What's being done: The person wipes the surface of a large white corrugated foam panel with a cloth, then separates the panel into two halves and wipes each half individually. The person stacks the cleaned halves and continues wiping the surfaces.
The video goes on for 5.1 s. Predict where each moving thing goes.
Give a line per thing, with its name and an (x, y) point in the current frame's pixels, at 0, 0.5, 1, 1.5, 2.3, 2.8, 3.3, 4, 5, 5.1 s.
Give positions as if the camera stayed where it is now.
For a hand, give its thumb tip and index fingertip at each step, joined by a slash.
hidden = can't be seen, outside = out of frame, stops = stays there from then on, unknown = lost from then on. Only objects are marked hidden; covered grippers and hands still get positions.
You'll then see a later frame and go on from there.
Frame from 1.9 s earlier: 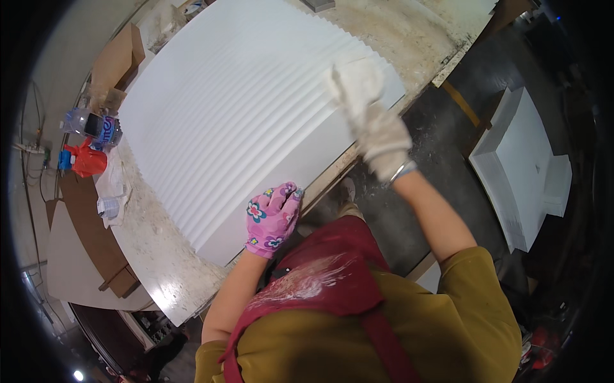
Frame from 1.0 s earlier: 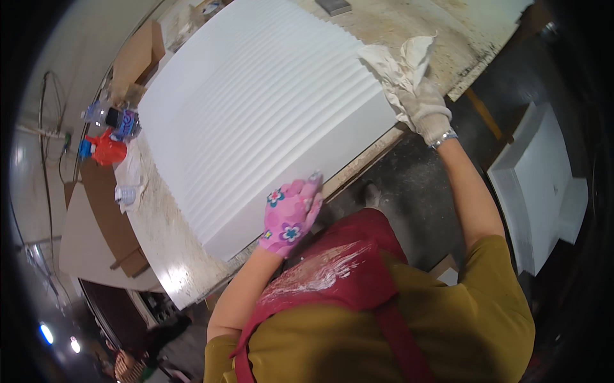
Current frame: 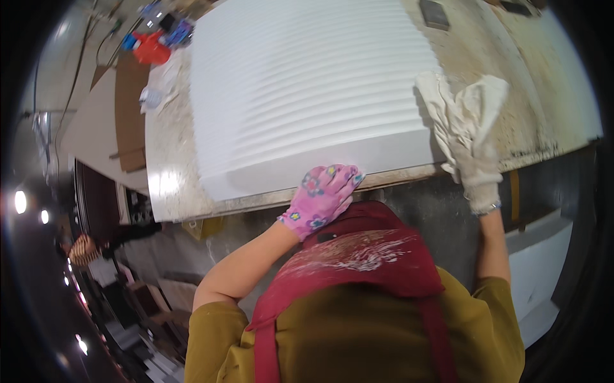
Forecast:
off-white wiping cloth: (460, 113) (250, 140) (191, 173) (458, 89) (191, 179) (319, 102) (240, 145) (507, 114) (238, 106) (194, 131)
left hand: (349, 196)/(360, 172) (331, 192)/(341, 178) (328, 201)/(335, 182) (316, 195)/(324, 167) (249, 194)/(239, 173) (247, 190)/(216, 162) (238, 189)/(221, 169) (233, 191)/(211, 167) (253, 184)/(224, 156) (249, 186)/(220, 160)
right hand: (455, 153)/(454, 137) (278, 162)/(279, 162) (219, 184)/(215, 181) (476, 121)/(483, 107) (222, 175)/(218, 171) (306, 140)/(304, 130) (275, 155)/(268, 150) (503, 100)/(504, 88) (246, 133)/(229, 125) (223, 148)/(214, 146)

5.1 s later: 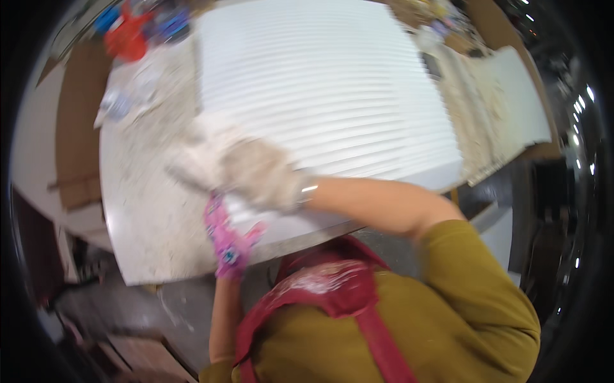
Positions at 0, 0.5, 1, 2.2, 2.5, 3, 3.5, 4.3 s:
off-white wiping cloth: (204, 155) (435, 100) (364, 118) (303, 108) (462, 100) (187, 108) (305, 63) (375, 52)
left hand: (261, 227)/(221, 196) (230, 228)/(202, 203) (248, 198)/(210, 174) (177, 146)/(175, 136) (183, 112)/(183, 105) (193, 111)/(195, 106) (185, 116)/(188, 108) (189, 91)/(192, 88)
right hand: (250, 181)/(234, 178) (449, 124)/(447, 117) (389, 127)/(382, 113) (346, 114)/(338, 113) (458, 103)/(457, 90) (213, 136)/(208, 139) (297, 93)/(289, 84) (380, 69)/(374, 64)

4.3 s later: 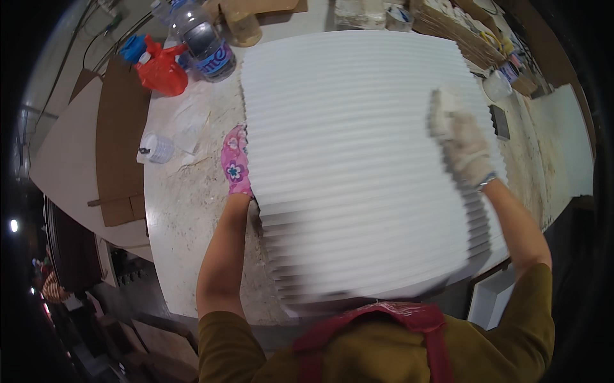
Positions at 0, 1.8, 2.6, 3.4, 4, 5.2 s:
off-white wiping cloth: (444, 113) (305, 108) (464, 87) (492, 98) (366, 97) (284, 52)
left hand: (237, 134)/(241, 128) (223, 134)/(226, 129) (219, 130)/(221, 124) (218, 130)/(221, 124) (225, 128)/(228, 123) (248, 126)/(252, 121)
right hand: (448, 135)/(441, 128) (333, 115)/(322, 106) (463, 110)/(462, 105) (484, 109)/(481, 105) (356, 120)/(354, 113) (318, 65)/(310, 44)

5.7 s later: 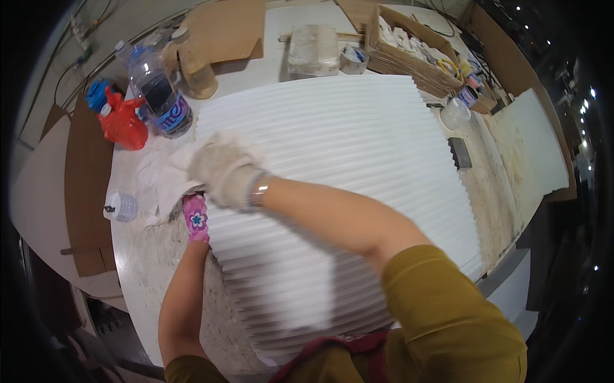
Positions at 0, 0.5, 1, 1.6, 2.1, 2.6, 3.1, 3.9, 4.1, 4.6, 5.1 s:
off-white wiping cloth: (192, 165) (344, 83) (346, 83) (397, 86) (219, 120) (194, 145) (212, 127) (224, 99) (292, 78) (250, 95) (231, 98)
left hand: (199, 189)/(203, 180) (192, 163)/(196, 157) (181, 168)/(185, 159) (191, 167)/(194, 159) (200, 159)/(205, 154) (206, 166)/(204, 162) (206, 161)/(207, 156) (200, 162)/(203, 155) (205, 164)/(209, 158) stops
right hand: (221, 176)/(216, 171) (346, 107)/(347, 100) (352, 111)/(351, 112) (392, 106)/(395, 95) (252, 123)/(242, 116) (217, 150)/(211, 149) (233, 146)/(237, 146) (234, 110)/(235, 102) (296, 80)/(296, 70) (254, 104)/(267, 97) (242, 108)/(250, 104)

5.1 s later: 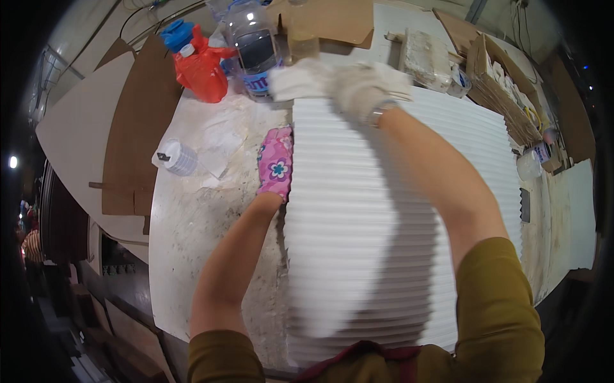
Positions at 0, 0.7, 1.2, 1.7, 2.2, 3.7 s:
off-white wiping cloth: (331, 80) (335, 81) (439, 97) (417, 88) (427, 95) (433, 94)
right hand: (341, 94)/(348, 92) (326, 102)/(329, 94) (433, 106)/(429, 97) (404, 98)/(418, 97) (416, 99)/(424, 88) (432, 113)/(424, 103)

